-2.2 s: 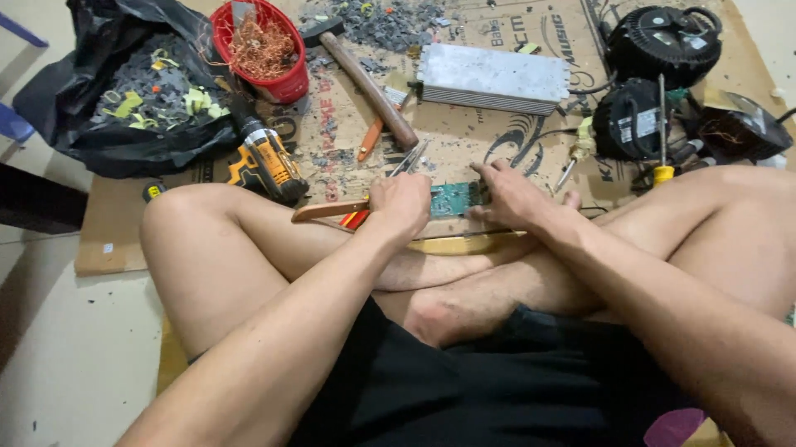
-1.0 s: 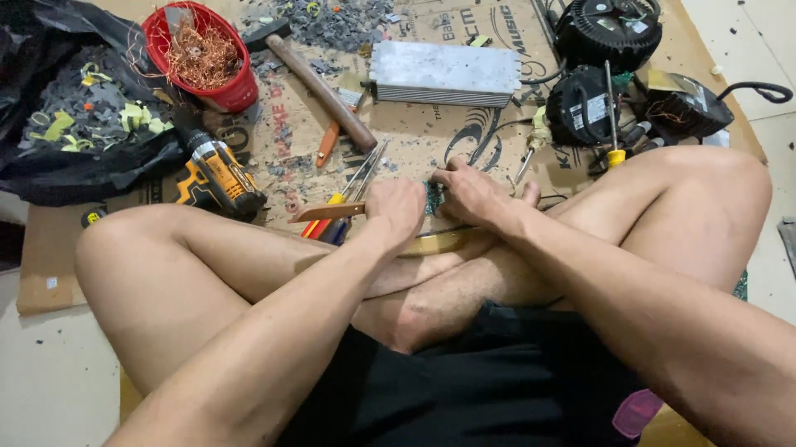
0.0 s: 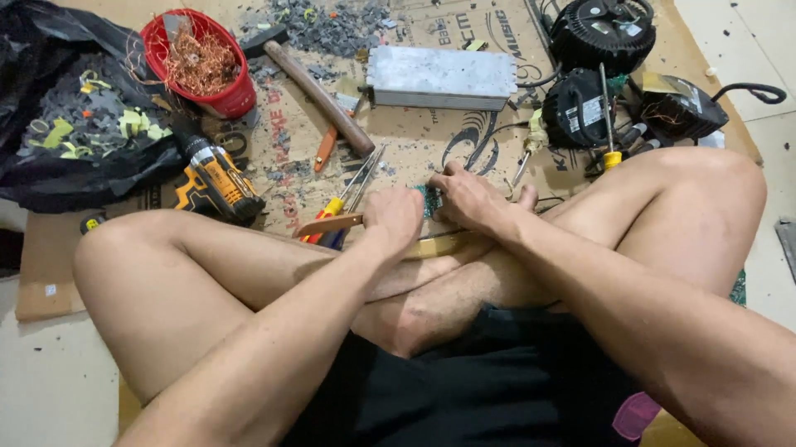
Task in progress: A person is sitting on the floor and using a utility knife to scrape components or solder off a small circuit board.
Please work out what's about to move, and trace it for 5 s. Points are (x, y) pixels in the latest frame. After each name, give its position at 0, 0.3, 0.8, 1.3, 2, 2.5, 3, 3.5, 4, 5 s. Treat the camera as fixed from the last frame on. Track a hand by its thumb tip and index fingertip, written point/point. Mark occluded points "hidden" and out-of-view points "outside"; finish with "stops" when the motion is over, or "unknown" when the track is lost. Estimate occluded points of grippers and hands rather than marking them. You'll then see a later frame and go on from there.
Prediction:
orange-brown handled utility knife: (350, 221) (351, 220) (350, 221) (350, 229) (351, 237) (355, 206) (353, 214) (358, 234) (339, 219) (324, 207)
small green circuit board: (429, 201) (429, 201) (429, 201) (427, 200) (432, 200) (432, 201) (432, 201) (434, 202) (423, 201) (413, 211)
left hand: (407, 208)/(404, 212) (409, 204)/(404, 211) (409, 210)/(404, 212) (417, 211)/(403, 209) (414, 207)/(411, 215) (409, 208)/(408, 211) (414, 198)/(402, 195) (414, 194)/(412, 203) (394, 195)/(391, 203) (382, 198)/(383, 210)

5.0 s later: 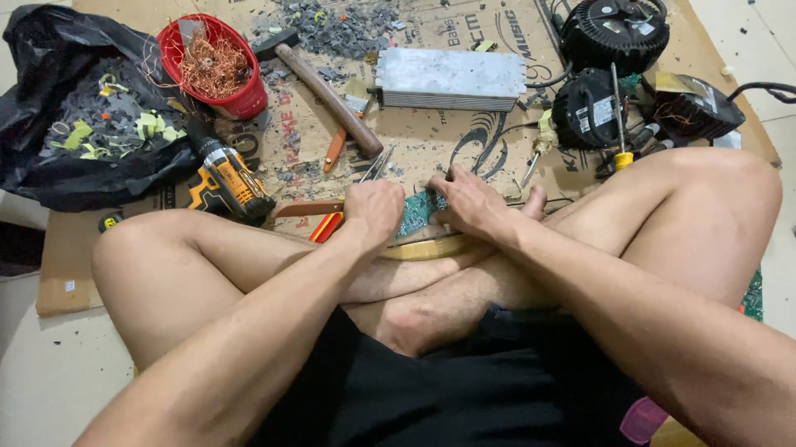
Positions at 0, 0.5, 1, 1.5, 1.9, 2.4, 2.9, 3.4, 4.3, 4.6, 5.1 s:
orange-brown handled utility knife: (331, 207) (336, 207) (339, 207) (335, 212) (335, 210) (335, 218) (337, 216) (344, 227) (351, 238) (344, 232) (350, 251)

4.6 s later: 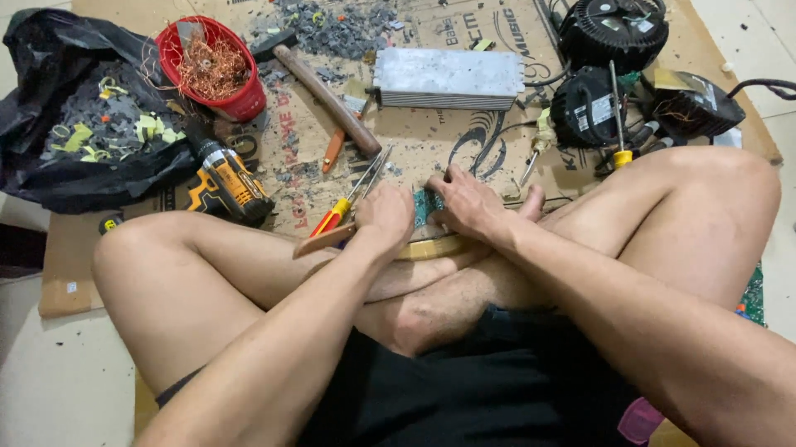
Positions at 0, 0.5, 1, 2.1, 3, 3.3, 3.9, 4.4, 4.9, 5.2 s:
orange-brown handled utility knife: (343, 232) (350, 252) (357, 245) (349, 245) (330, 234) (342, 226) (334, 232) (332, 238) (340, 235) (345, 234)
left hand: (399, 198)/(398, 207) (397, 207)/(398, 216) (420, 192)/(400, 206) (403, 210)/(403, 218) (400, 212)/(392, 218) (401, 210)/(397, 215) (396, 220)/(391, 223) (400, 219)/(389, 217) (409, 226)/(402, 226) (400, 216)/(401, 222)
right hand: (439, 205)/(428, 185) (438, 219)/(432, 189) stops

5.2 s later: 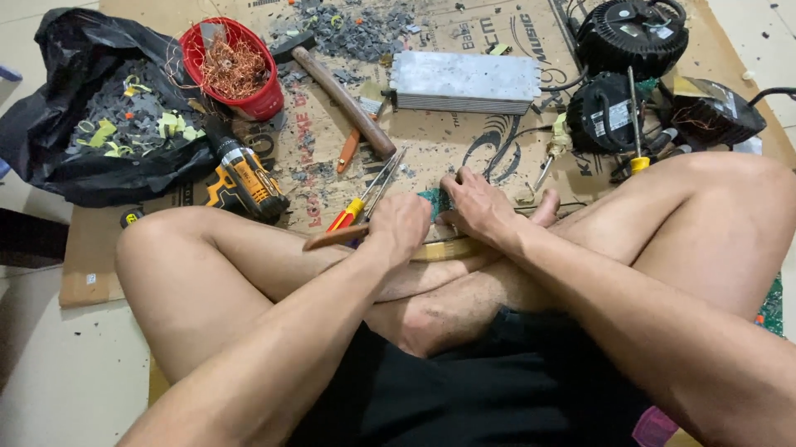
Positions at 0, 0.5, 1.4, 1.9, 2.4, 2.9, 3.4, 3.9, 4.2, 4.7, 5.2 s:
orange-brown handled utility knife: (356, 231) (356, 246) (343, 245) (353, 232) (340, 229) (353, 246) (355, 250) (356, 253) (350, 261) (342, 230) (355, 227)

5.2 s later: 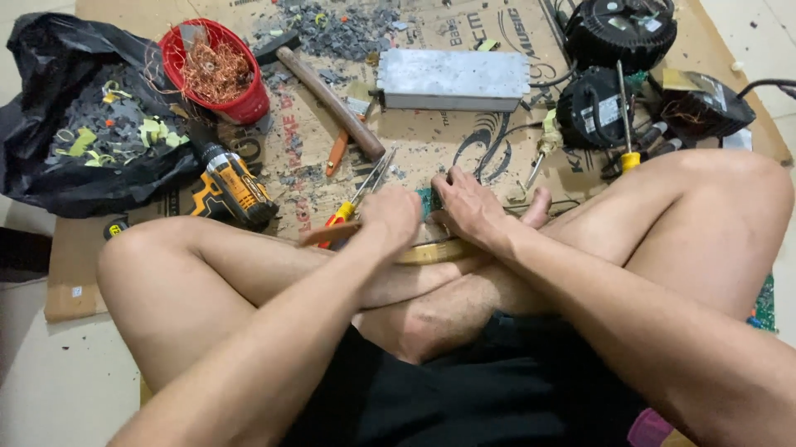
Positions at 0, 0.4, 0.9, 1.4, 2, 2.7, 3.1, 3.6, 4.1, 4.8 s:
orange-brown handled utility knife: (347, 230) (344, 216) (355, 243) (341, 258) (347, 254) (345, 237) (343, 247) (341, 259) (345, 251) (315, 228)
left hand: (406, 211)/(402, 215) (402, 206)/(399, 213) (404, 218)/(404, 226) (411, 228)/(403, 230) (404, 218)/(400, 220) (399, 212)/(402, 223) (415, 218)/(407, 220) (413, 213)/(399, 216) (407, 215)/(400, 216) (407, 210)/(400, 216)
right hand: (436, 216)/(440, 188) (435, 219)/(440, 190) (436, 216)/(441, 190) (431, 209)/(459, 188) (434, 213)/(447, 189) stops

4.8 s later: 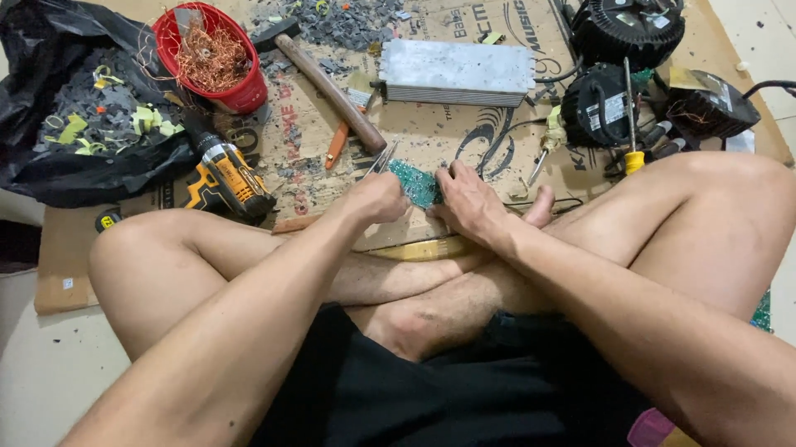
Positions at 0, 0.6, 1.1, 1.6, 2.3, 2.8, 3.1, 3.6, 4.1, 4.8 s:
orange-brown handled utility knife: (311, 221) (333, 218) (339, 228) (334, 235) (318, 246) (333, 213) (331, 213) (327, 213) (325, 225) (323, 237)
small green circuit board: (420, 185) (420, 186) (418, 184) (417, 182) (419, 195) (421, 193) (420, 191) (417, 193) (425, 192) (455, 145)
left hand: (405, 204)/(397, 210) (403, 206)/(398, 206) (402, 202)/(396, 203) (403, 207)/(395, 207) (401, 211)/(393, 204) (391, 194)/(392, 204) (395, 188)/(392, 202) (385, 197)/(384, 207) (388, 201)/(382, 198) (386, 215)/(387, 213)
right hand: (435, 208)/(443, 182) (436, 209)/(444, 182) (433, 209)/(442, 181) (432, 207)/(442, 180) (435, 213)/(431, 181) (433, 207)/(427, 178) (429, 207)/(427, 180) (427, 204)/(428, 180) (428, 211)/(445, 179) (481, 152)/(476, 152)

